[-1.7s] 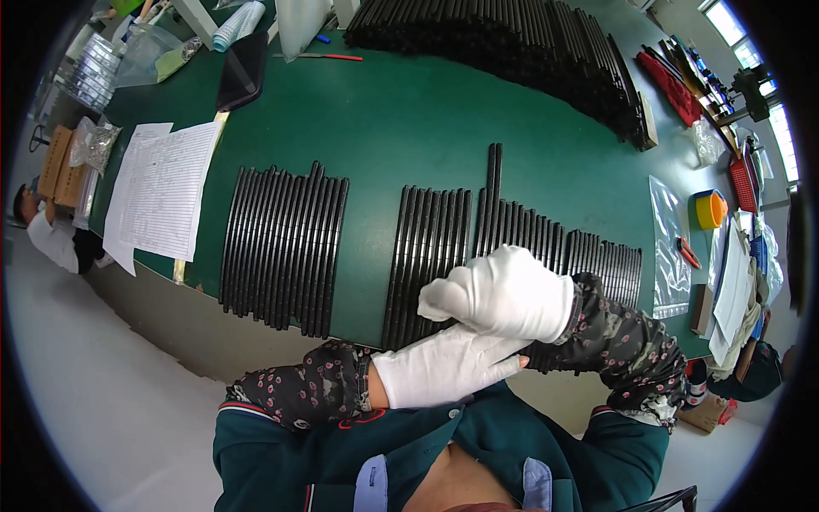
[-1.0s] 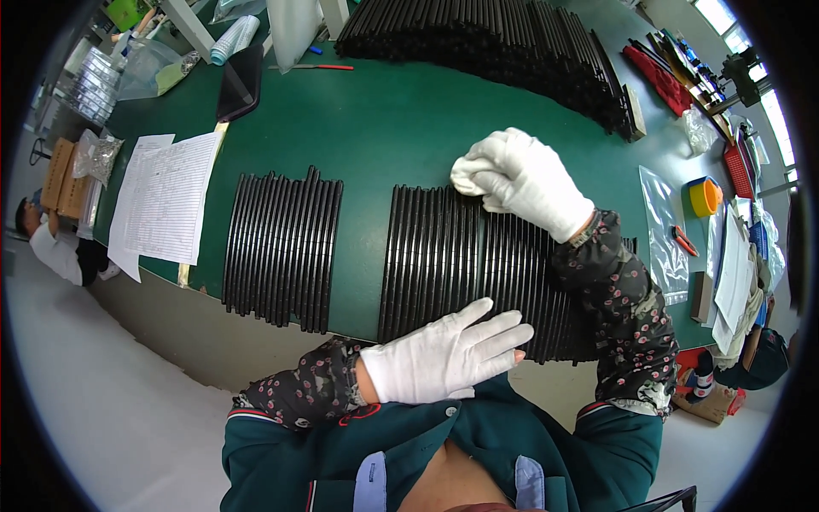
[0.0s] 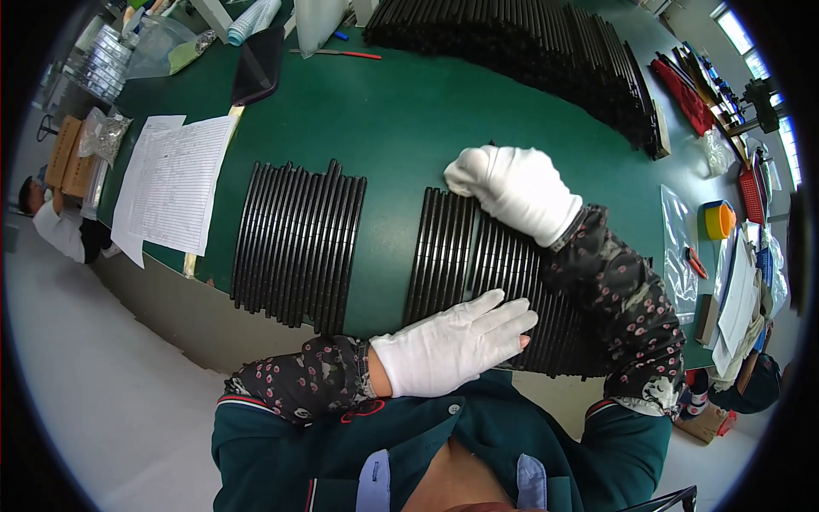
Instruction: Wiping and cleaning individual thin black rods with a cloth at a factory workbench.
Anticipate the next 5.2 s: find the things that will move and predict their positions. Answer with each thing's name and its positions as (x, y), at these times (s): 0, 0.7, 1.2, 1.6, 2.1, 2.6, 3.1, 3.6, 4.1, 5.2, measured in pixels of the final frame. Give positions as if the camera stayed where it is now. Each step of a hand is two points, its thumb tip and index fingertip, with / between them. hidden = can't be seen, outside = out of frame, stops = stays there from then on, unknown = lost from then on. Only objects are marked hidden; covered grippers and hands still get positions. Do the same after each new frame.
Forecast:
white wiping cloth: (459, 178) (484, 146) (474, 135) (478, 175) (458, 274) (419, 220) (491, 259) (515, 242) (417, 371) (480, 376)
wide row of thin black rods: (499, 262) (501, 265) (501, 265) (501, 265) (501, 265) (501, 265) (501, 265) (502, 293) (505, 272) (509, 278)
left hand: (491, 362)/(521, 337) (480, 379)/(523, 337) unknown
right hand: (463, 202)/(460, 205) (490, 144)/(491, 129) (474, 137)/(473, 122) (480, 171)/(479, 164) (456, 268)/(464, 258) (416, 235)/(429, 222) (488, 260)/(467, 240) (514, 252)/(516, 222) (421, 363)/(414, 351) (485, 388)/(479, 368)

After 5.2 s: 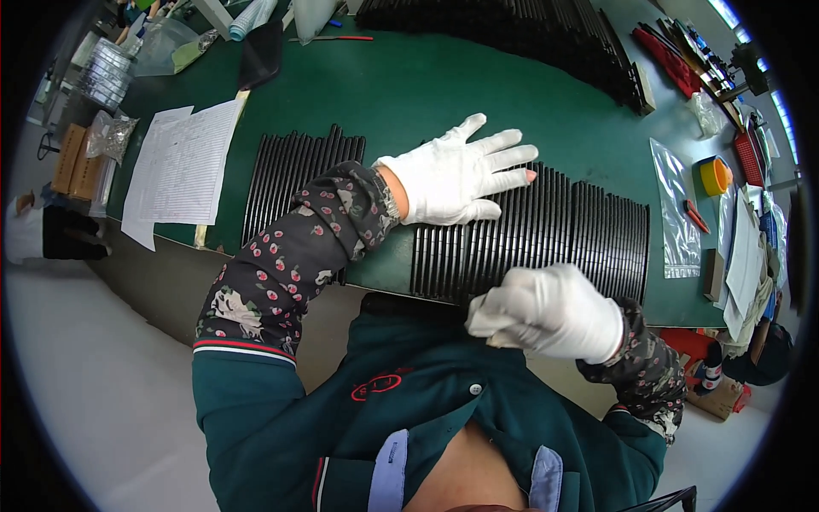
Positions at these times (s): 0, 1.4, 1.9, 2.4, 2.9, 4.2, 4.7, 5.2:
white wiping cloth: (486, 321) (415, 248) (449, 332) (599, 274) (468, 295) (476, 356) (448, 341) (401, 294)
right hand: (493, 335)/(484, 311) (414, 310)/(411, 293) (455, 326)/(455, 313) (602, 265)/(601, 253) (479, 311)/(473, 303) (487, 367)/(472, 350) (467, 350)/(451, 335) (412, 314)/(410, 300)

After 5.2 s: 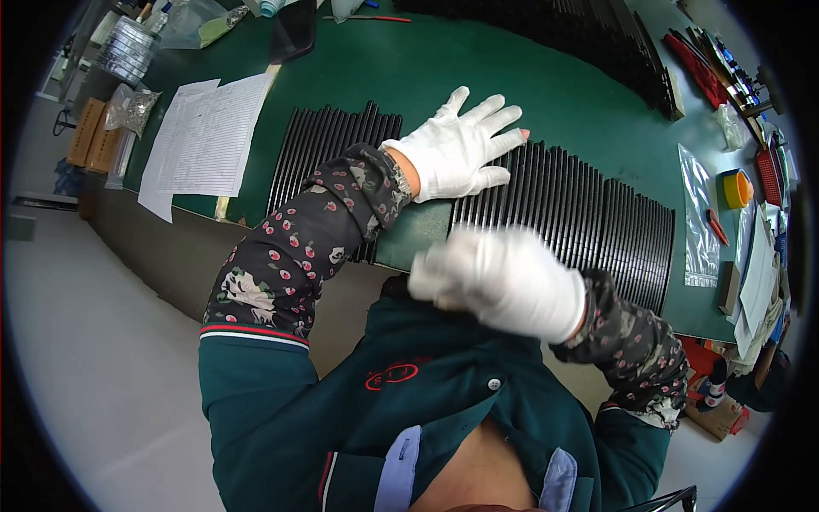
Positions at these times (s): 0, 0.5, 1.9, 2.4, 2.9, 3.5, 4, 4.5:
white wiping cloth: (429, 278) (452, 283) (630, 292) (570, 236) (519, 130) (524, 116) (572, 195) (420, 93)
wide row of thin black rods: (550, 220) (553, 223) (566, 230) (561, 215) (549, 216) (531, 221) stops
smaller row of thin black rods: (326, 141) (326, 141) (326, 141) (326, 141) (326, 141) (326, 141) (325, 164) (382, 152)
left hand: (501, 175)/(522, 132) (499, 178)/(523, 133) (483, 320)/(524, 258) (495, 326)/(531, 273) (494, 325)/(534, 280) (504, 327)/(544, 273) (422, 265)/(390, 179) (446, 286)/(453, 209)
right hand: (439, 299)/(437, 284) (463, 285)/(460, 275) (633, 295)/(652, 284) (564, 258)/(580, 227) (528, 152)/(524, 136) (521, 117)/(525, 99) (574, 194)/(577, 172) (419, 99)/(424, 89)

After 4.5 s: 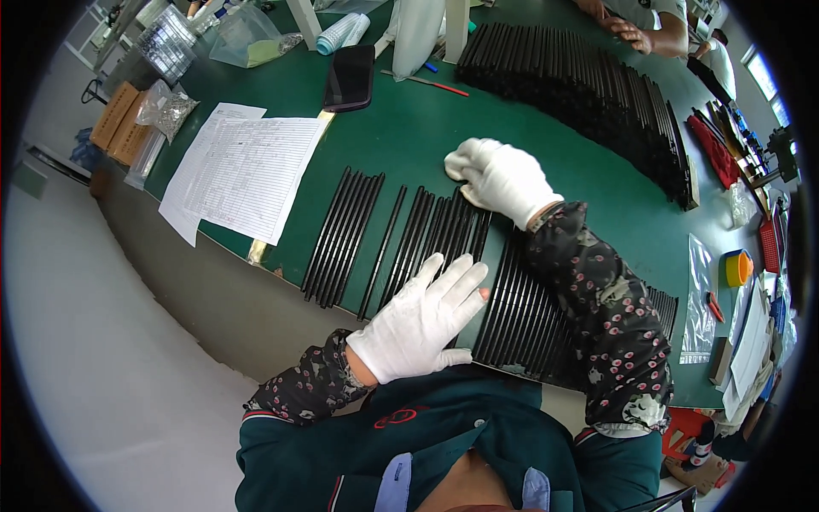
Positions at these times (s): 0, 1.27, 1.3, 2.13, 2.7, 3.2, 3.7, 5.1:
white wiping cloth: (459, 170) (419, 250) (417, 282) (485, 155) (486, 175) (499, 158) (521, 176) (416, 364)
wide row of thin black rods: (550, 314) (550, 314) (550, 314) (550, 314) (550, 314) (550, 314) (550, 314) (540, 285)
smaller row of thin black rods: (429, 237) (399, 260) (413, 244) (422, 245) (422, 249) (424, 246) (421, 244) (433, 298)
left hand: (465, 359)/(481, 291) (449, 373)/(478, 323) (449, 374)/(477, 324) (444, 372)/(476, 322) (448, 369)/(475, 321) (451, 368)/(479, 320) (450, 371)/(478, 317) (485, 262)/(515, 231)
right hand: (457, 176)/(463, 167) (431, 241)/(441, 241) (428, 260)/(438, 260) (483, 154)/(487, 153) (480, 173)/(485, 168) (494, 156)/(497, 157) (525, 177)/(530, 156) (434, 350)/(429, 341)

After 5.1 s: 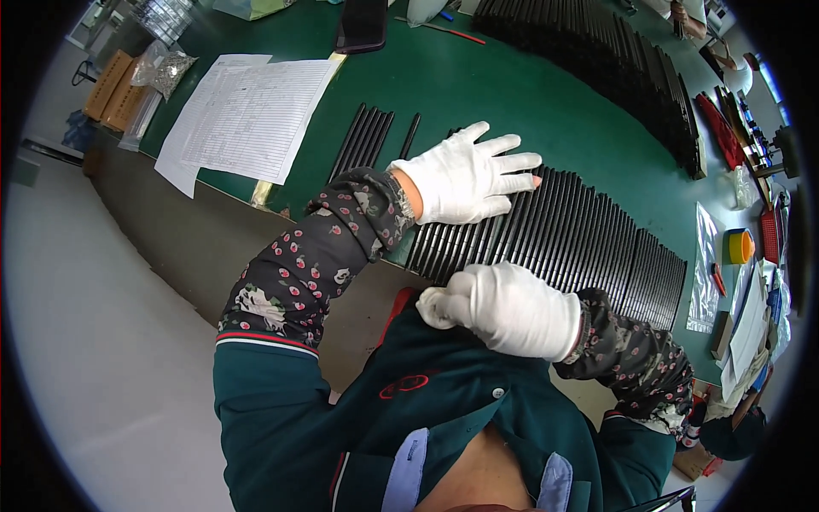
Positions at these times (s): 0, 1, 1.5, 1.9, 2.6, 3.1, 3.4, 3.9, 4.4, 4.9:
white wiping cloth: (434, 308) (457, 240) (449, 326) (516, 231) (552, 306) (546, 306) (540, 213) (480, 172) (536, 129) (451, 221)
wide row of thin black rods: (557, 237) (563, 239) (554, 242) (553, 248) (574, 245) (570, 244) (553, 244) (535, 241) (545, 242) (530, 234)
smaller row of thin black rods: (448, 243) (437, 254) (444, 248) (440, 250) (472, 220) (469, 188) (464, 196) (456, 205) (463, 193) (446, 187)
left hand: (502, 208)/(533, 179) (510, 212)/(539, 179) (506, 210)/(536, 177) (503, 210)/(536, 175) (487, 255)/(518, 167) (471, 308)/(489, 231) (465, 330)/(505, 285) (471, 331)/(514, 289) (450, 333)/(500, 287) (452, 343)/(500, 294)
right hand: (454, 293)/(449, 283) (455, 285)/(446, 268) (475, 318)/(468, 304) (506, 278)/(500, 266) (557, 333)/(552, 313) (558, 329)/(556, 314) (542, 247)/(537, 231) (499, 171)/(488, 165) (530, 153)/(522, 139) (484, 195)/(474, 195)

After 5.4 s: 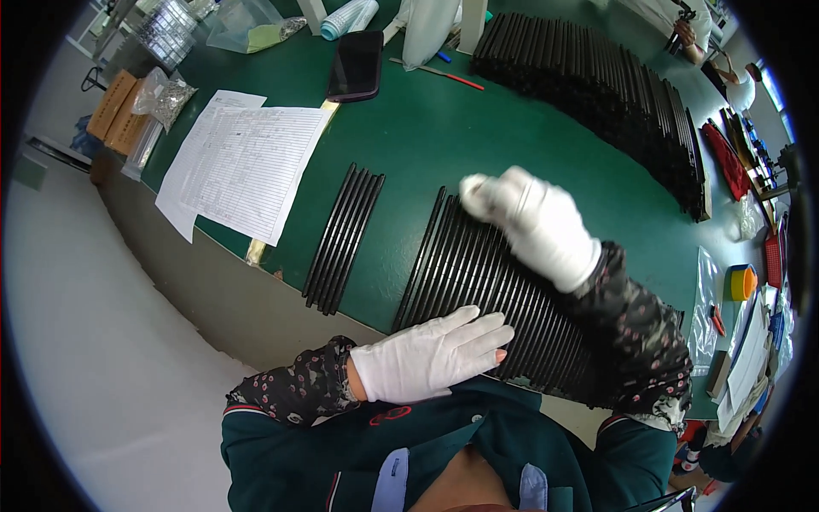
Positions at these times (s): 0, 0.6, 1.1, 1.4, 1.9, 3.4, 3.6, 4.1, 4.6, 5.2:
white wiping cloth: (477, 196) (526, 217) (434, 232) (440, 206) (413, 259) (441, 173) (402, 218) (367, 255) (452, 152) (470, 176)
wide row of thin black rods: (512, 294) (500, 314) (500, 314) (500, 314) (500, 314) (475, 287) (472, 301) (475, 308) (484, 282) (483, 291)
smaller row of thin black rods: (442, 262) (439, 280) (439, 280) (439, 280) hidden hidden hidden hidden hidden hidden
left hand: (456, 390)/(500, 351) (407, 355)/(414, 334) (432, 367)/(443, 352) (431, 366)/(442, 352) (431, 359)/(442, 350) (413, 356)/(438, 329) (418, 351)/(435, 332) (416, 351)/(432, 336) (424, 345)/(435, 330) (407, 354)/(436, 328)
right hand: (485, 219)/(472, 213) (530, 230)/(527, 211) (444, 239)/(439, 229) (445, 223)/(438, 219) (437, 264)/(432, 258) (441, 199)/(432, 193) (419, 220)/(413, 218) (392, 253)/(382, 247) (436, 177)/(437, 171) (471, 194)/(472, 182)

